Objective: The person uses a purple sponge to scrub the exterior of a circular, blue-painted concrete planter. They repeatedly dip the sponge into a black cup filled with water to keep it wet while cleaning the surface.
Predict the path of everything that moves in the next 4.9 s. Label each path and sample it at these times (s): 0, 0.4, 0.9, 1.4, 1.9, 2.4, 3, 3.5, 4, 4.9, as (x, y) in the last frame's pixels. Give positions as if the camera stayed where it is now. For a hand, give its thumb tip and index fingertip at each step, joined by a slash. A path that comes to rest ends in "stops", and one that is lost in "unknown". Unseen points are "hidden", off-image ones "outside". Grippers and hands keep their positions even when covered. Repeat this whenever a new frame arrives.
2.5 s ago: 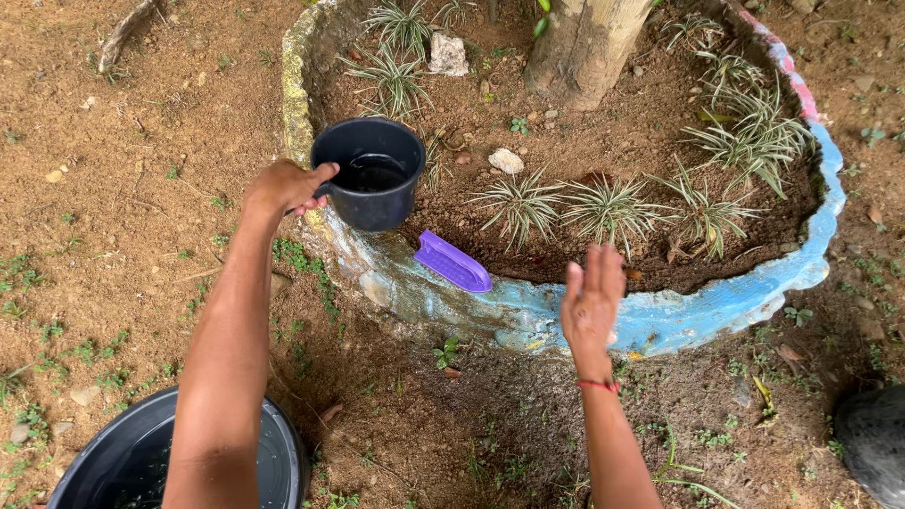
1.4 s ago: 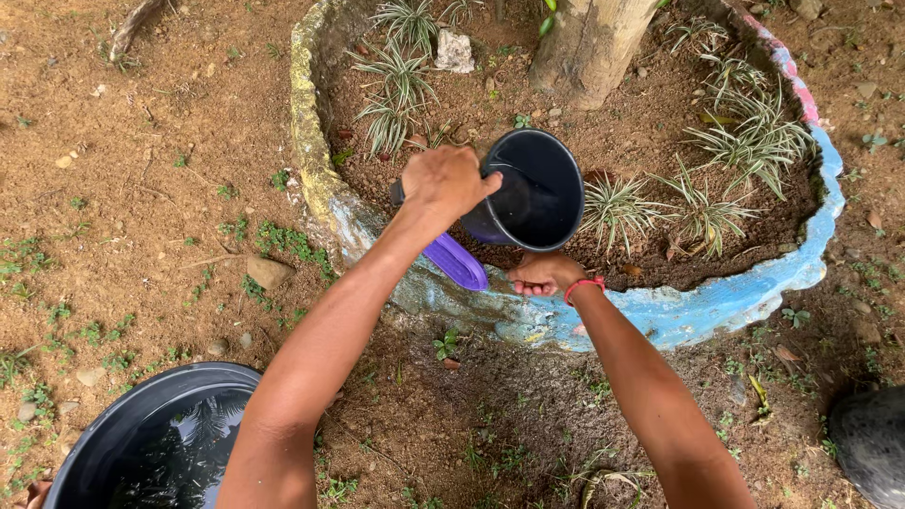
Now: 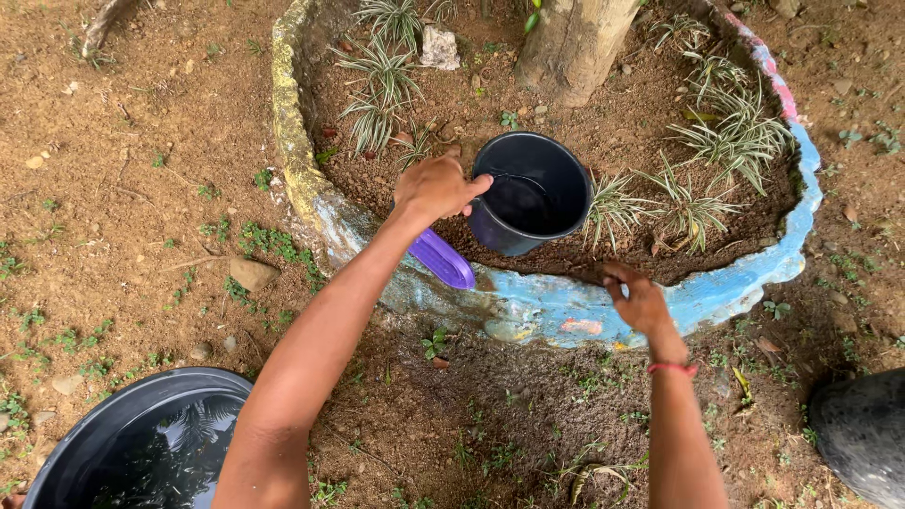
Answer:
black plastic water dipper with handle: (527, 191) (483, 188) (422, 169) (378, 153) (362, 163) (317, 144) (331, 162) (319, 164) (275, 177) (273, 166)
purple scrub brush: (440, 259) (440, 259) (406, 250) (484, 264) (376, 248) (366, 234) (367, 245) (355, 237) (386, 263) (337, 241)
left hand: (491, 180)/(439, 152) (450, 182)/(415, 215) (385, 169)/(357, 199) (339, 157)/(312, 193) (323, 162)/(286, 190) (279, 147)/(263, 192) (306, 146)/(290, 182) (288, 154)/(269, 194) (260, 206)/(266, 231) (279, 207)/(254, 224)
right hand: (603, 278)/(600, 262) (480, 297)/(477, 271) (395, 262)/(424, 227) (479, 291)/(499, 247) (377, 272)/(377, 226) (364, 258)/(371, 213) (364, 270)/(372, 224) (353, 261)/(359, 217) (388, 286)/(393, 243) (340, 254)/(341, 213)

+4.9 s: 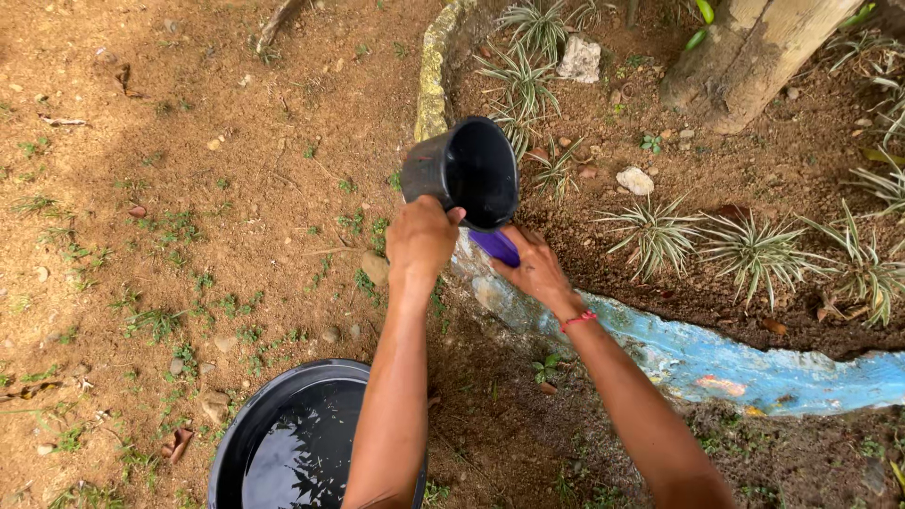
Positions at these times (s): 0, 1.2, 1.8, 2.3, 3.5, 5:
black plastic water dipper with handle: (464, 173) (488, 152) (460, 166) (449, 173) (477, 185) (491, 196)
purple scrub brush: (495, 245) (486, 230) (499, 222) (502, 219) (540, 259) (585, 358)
left hand: (464, 211)/(437, 222) (472, 189)/(451, 204) (431, 192)/(431, 229) (411, 190)/(418, 227) (440, 201)/(440, 234) (452, 208)/(452, 239)
right hand: (494, 256)/(501, 217) (477, 245)/(478, 229) (486, 236)/(492, 220) (488, 235)/(496, 222) (524, 274)/(532, 262) (592, 382)/(567, 355)

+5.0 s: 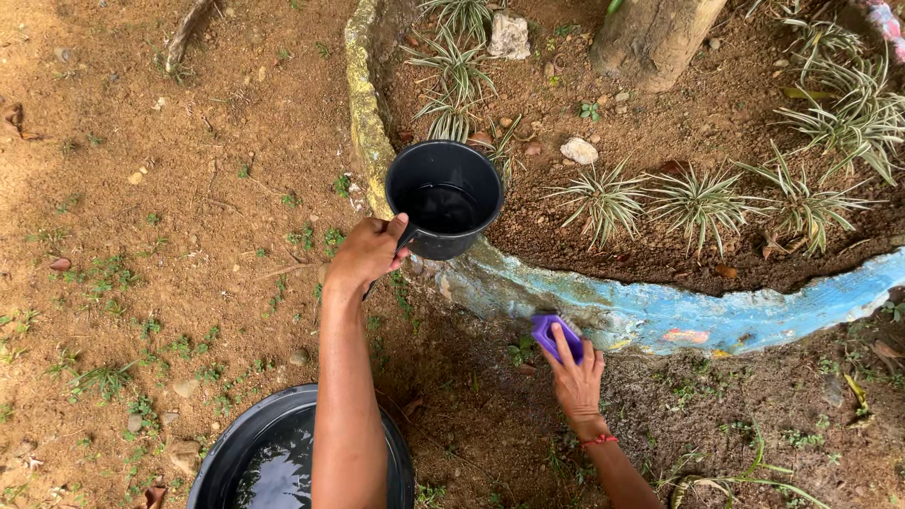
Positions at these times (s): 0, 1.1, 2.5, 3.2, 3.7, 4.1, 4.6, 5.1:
black plastic water dipper with handle: (443, 198) (454, 199) (458, 197) (467, 200) (489, 202) (538, 217) (578, 232) (610, 235)
purple scrub brush: (557, 338) (556, 335) (510, 307) (574, 357) (571, 359) (576, 352) (603, 327) (583, 335)
left hand: (404, 217)/(410, 248) (414, 217)/(417, 249) (420, 216)/(425, 246) (431, 216)/(430, 250) (462, 233)/(441, 263) (515, 251)/(484, 264) (567, 262)/(537, 261) (594, 264)/(564, 261)
right hand: (566, 360)/(540, 339) (569, 356)/(533, 334) (523, 331)/(489, 314) (544, 357)/(563, 336) (540, 360)/(567, 341) (545, 349)/(575, 332) (566, 327)/(600, 311) (557, 336)/(583, 316)

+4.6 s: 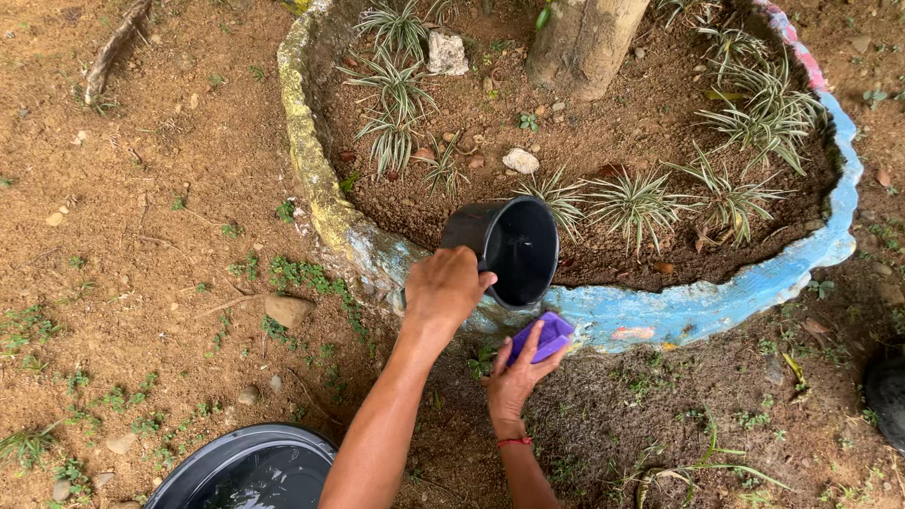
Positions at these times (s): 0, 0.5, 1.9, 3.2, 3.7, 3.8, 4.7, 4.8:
black plastic water dipper with handle: (503, 250) (534, 251) (531, 234) (489, 229) (478, 228) (477, 228) (505, 243) (511, 245)
purple scrub brush: (542, 339) (524, 349) (544, 353) (558, 354) (537, 353) (507, 355) (555, 370) (547, 373)
left hand: (496, 281)/(467, 283) (522, 281)/(494, 280) (514, 262)/(484, 262) (467, 262)/(439, 267) (457, 261)/(429, 270) (457, 261)/(429, 270) (482, 273)/(449, 274) (488, 276)/(456, 277)
right hand: (507, 342)/(537, 324) (500, 353)/(522, 330) (523, 349)/(561, 342) (561, 353)/(560, 351) (518, 338)/(545, 342) (484, 342)/(513, 338) (542, 364)/(581, 362) (535, 365)/(571, 359)

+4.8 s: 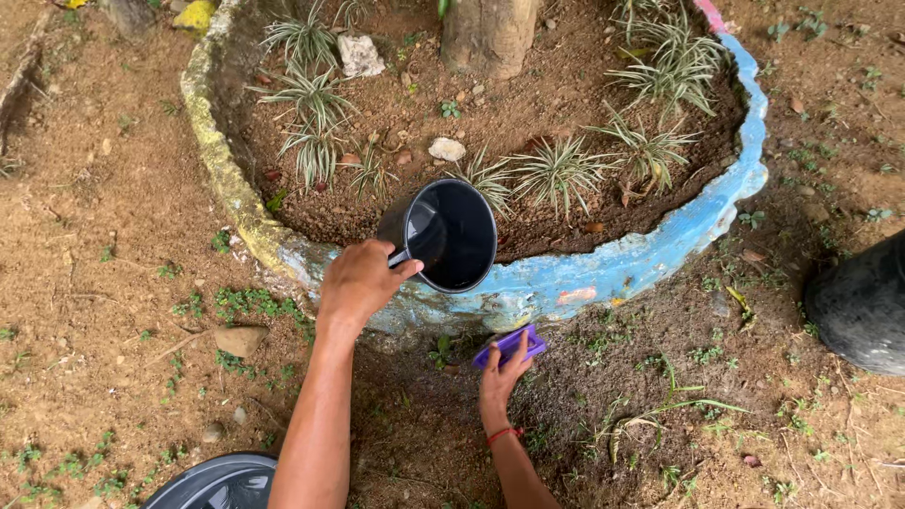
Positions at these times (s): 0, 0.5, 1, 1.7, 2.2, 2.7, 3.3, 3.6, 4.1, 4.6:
black plastic water dipper with handle: (441, 235) (484, 228) (501, 227) (530, 208) (502, 194) (468, 187) (411, 202) (390, 210) (377, 228) (361, 251)
purple scrub brush: (511, 349) (513, 354) (536, 339) (544, 337) (523, 342) (507, 340) (460, 346) (411, 345) (438, 323) (460, 327)
left hand: (423, 270)/(393, 276) (467, 261)/(437, 256) (486, 255)/(458, 250) (504, 237)/(480, 254) (475, 222)/(454, 240) (445, 220)/(425, 238) (386, 234)/(368, 256) (364, 244)/(347, 266) (360, 259)/(335, 282) (349, 290)/(316, 314)
right hand: (498, 344)/(532, 331) (500, 349)/(527, 328) (516, 335)/(542, 318) (530, 332)/(555, 314) (507, 340)/(531, 321) (490, 338)/(513, 324) (438, 363)/(448, 339) (424, 376)/(403, 355) (466, 329)/(436, 334) (495, 329)/(454, 342)

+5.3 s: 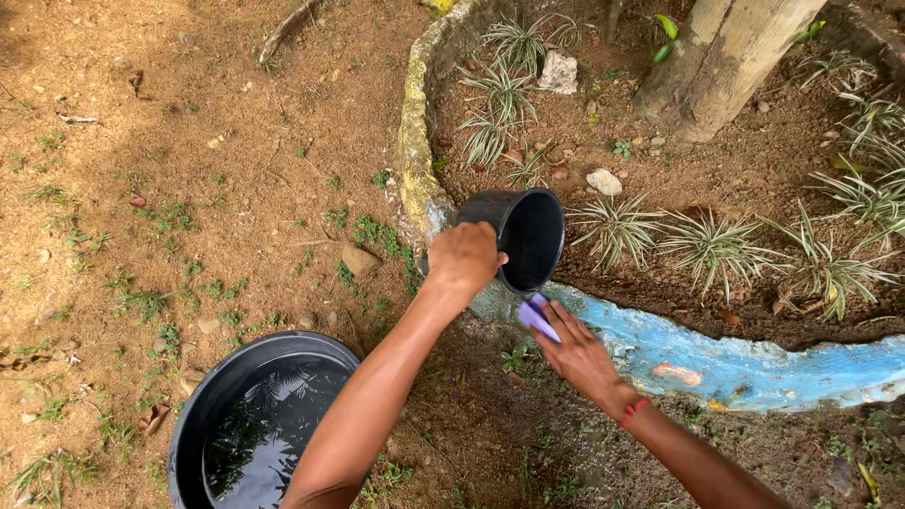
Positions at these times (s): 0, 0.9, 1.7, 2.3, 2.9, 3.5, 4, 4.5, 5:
black plastic water dipper with handle: (515, 239) (505, 213) (491, 211) (501, 213) (511, 226) (527, 236) (547, 235) (585, 222) (508, 201)
purple scrub brush: (539, 318) (524, 317) (546, 316) (526, 306) (549, 344) (571, 342) (562, 345) (571, 336) (497, 302)
left hand: (507, 259)/(480, 244) (484, 241)/(455, 249) (470, 240)/(443, 250) (478, 242)/(449, 253) (489, 251)/(458, 260) (504, 259)/(475, 253) (531, 260)/(502, 255) (546, 243)/(519, 263) (478, 228)/(458, 247)
right hand: (545, 343)/(533, 326) (540, 346)/(519, 335) (549, 341)/(531, 314) (536, 335)/(517, 314) (561, 366)/(536, 350) (553, 366)/(550, 344) (556, 366)/(552, 348) (567, 364)/(557, 339) (502, 336)/(491, 317)

